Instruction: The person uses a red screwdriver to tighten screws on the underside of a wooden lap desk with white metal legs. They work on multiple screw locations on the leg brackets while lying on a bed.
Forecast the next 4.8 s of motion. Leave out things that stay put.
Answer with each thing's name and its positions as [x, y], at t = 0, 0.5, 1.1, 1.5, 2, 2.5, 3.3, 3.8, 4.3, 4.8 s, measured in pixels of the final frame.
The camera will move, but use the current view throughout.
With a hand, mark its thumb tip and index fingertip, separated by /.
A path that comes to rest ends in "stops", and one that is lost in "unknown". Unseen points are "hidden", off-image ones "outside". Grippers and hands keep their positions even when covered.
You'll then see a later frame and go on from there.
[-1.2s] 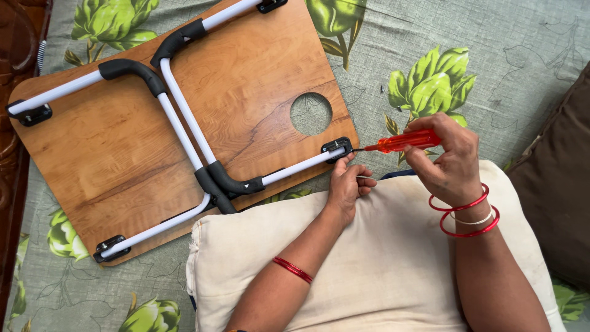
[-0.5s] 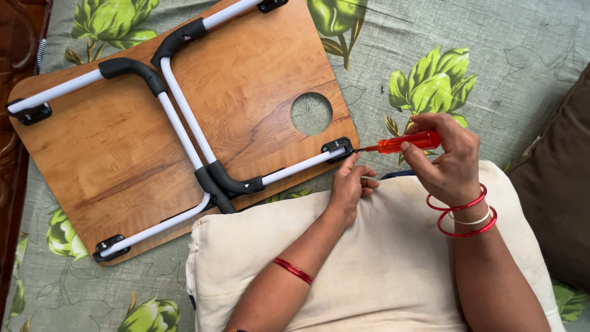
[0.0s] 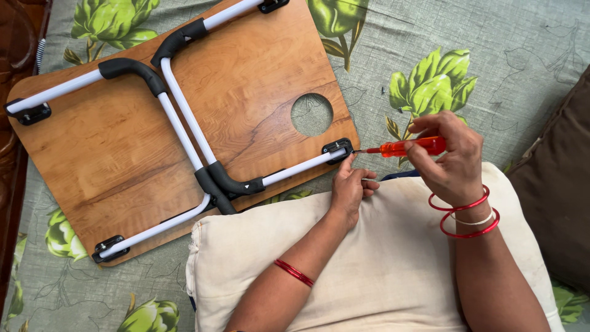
red screwdriver: [400, 148] [402, 143] [404, 142] [404, 143] [404, 144] [411, 142] [423, 138] [424, 139] [438, 131] [477, 119]
left hand: [364, 172]/[351, 155] [363, 171]/[352, 154] [364, 170]/[354, 154] [364, 170]/[353, 154] [365, 170]/[355, 155] [357, 160]/[361, 156] [341, 144]/[348, 146] [339, 141]/[345, 146] [346, 148]/[351, 152] [356, 144]/[355, 135]
right hand: [409, 137]/[418, 128] [406, 135]/[421, 123] [414, 123]/[430, 120] [417, 138]/[427, 115] [413, 126]/[423, 119] [432, 119]/[436, 117] [460, 115]/[463, 116] [459, 117]/[461, 121] [477, 113]/[479, 116] [531, 105]/[532, 112]

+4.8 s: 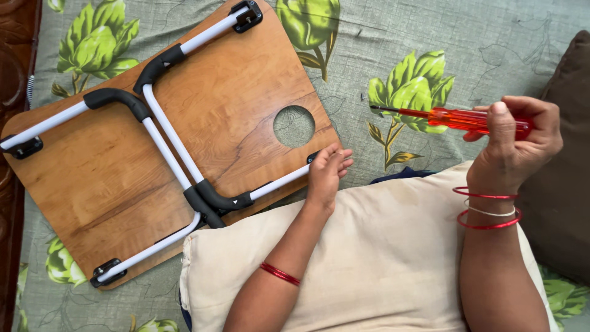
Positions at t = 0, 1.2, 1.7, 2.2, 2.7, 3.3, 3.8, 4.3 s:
red screwdriver: [452, 118] [354, 152] [372, 128] [375, 141] [386, 147] [476, 140] [570, 189] outside
wooden lap desk with white legs: [171, 145] [171, 145] [171, 145] [171, 145] [171, 145] [162, 146] [186, 214] [189, 204]
left hand: [343, 150]/[342, 142] [265, 162]/[260, 153] [313, 166]/[314, 145] [304, 154]/[310, 125] [303, 146]/[314, 117] [288, 166]/[304, 136] [327, 270]/[373, 238] [417, 266]/[437, 187]
right hand: [501, 101]/[504, 107] [369, 144]/[376, 129] [418, 119]/[419, 126] [386, 153]/[379, 138] [392, 162]/[387, 153] [483, 172]/[493, 158] outside outside

